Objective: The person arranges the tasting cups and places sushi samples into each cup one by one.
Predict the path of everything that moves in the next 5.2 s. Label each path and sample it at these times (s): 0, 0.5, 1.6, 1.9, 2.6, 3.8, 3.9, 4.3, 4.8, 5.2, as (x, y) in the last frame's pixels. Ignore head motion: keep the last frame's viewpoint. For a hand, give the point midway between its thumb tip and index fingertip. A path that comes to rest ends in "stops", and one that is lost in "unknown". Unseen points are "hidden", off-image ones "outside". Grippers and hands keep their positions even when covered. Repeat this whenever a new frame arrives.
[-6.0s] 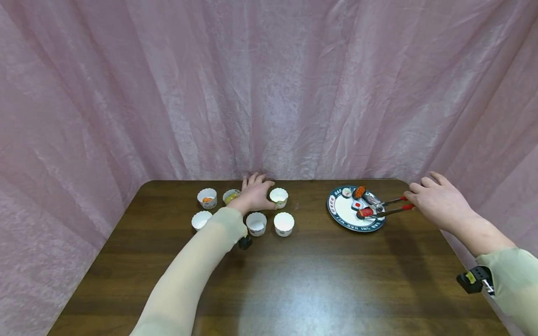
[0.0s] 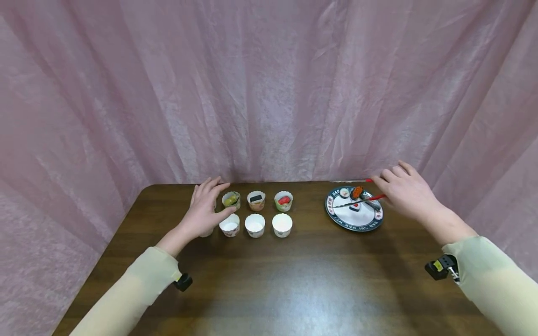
metal tongs with red handles: (361, 191) (381, 193) (399, 203) (393, 205) (382, 207) (384, 204) (382, 201) (373, 194) (340, 185) (300, 185)
maki roll with red center: (355, 206) (355, 206) (355, 206) (355, 206) (355, 206) (354, 204) (353, 202) (344, 194) (312, 187) (274, 191)
left hand: (230, 196) (201, 202) (199, 224) stops
right hand: (374, 189) (393, 192) (414, 204) (406, 207) (393, 210) (396, 205) (396, 203) (388, 195) (356, 183) (315, 183)

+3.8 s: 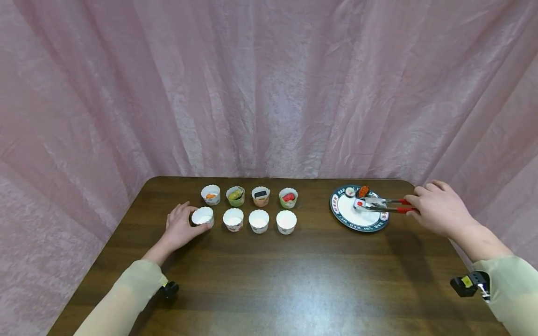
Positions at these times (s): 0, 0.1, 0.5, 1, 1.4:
metal tongs with red handles: (390, 205) (389, 202) (379, 195) (347, 184) (306, 183)
maki roll with red center: (360, 203) (358, 202) (350, 194) (318, 185) (279, 188)
right hand: (403, 207) (403, 205) (395, 196) (363, 183) (321, 181)

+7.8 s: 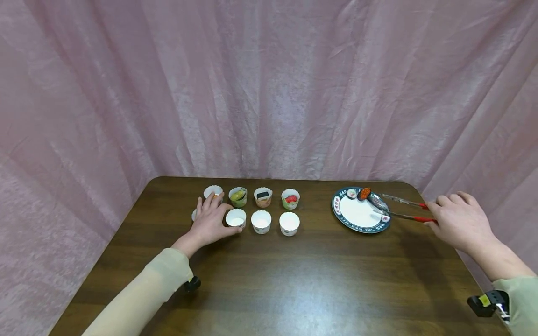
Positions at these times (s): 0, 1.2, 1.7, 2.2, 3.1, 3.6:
metal tongs with red handles: (409, 209) (405, 210) (407, 210) (405, 199) (318, 192) (279, 197)
silver fish nigiri: (378, 203) (378, 201) (378, 202) (373, 192) (291, 195) (258, 206)
right hand: (425, 215) (420, 219) (426, 218) (426, 206) (338, 185) (295, 181)

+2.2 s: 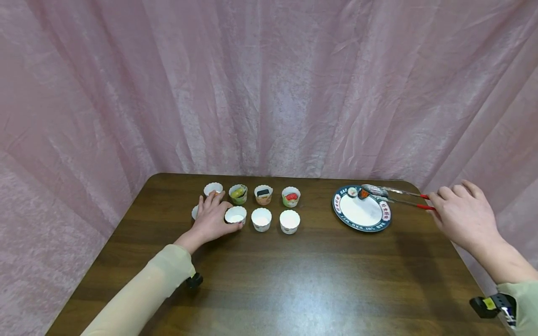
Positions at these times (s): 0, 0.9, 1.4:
metal tongs with red handles: (407, 198) (319, 191) (279, 195)
silver fish nigiri: (374, 190) (292, 194) (258, 204)
right hand: (427, 205) (339, 184) (295, 179)

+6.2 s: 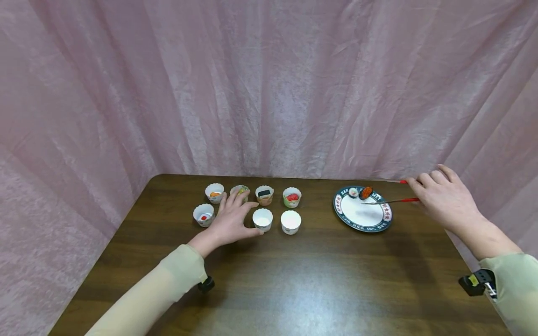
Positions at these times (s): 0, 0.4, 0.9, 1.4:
right hand: (407, 193) (418, 184) (406, 179) (400, 177)

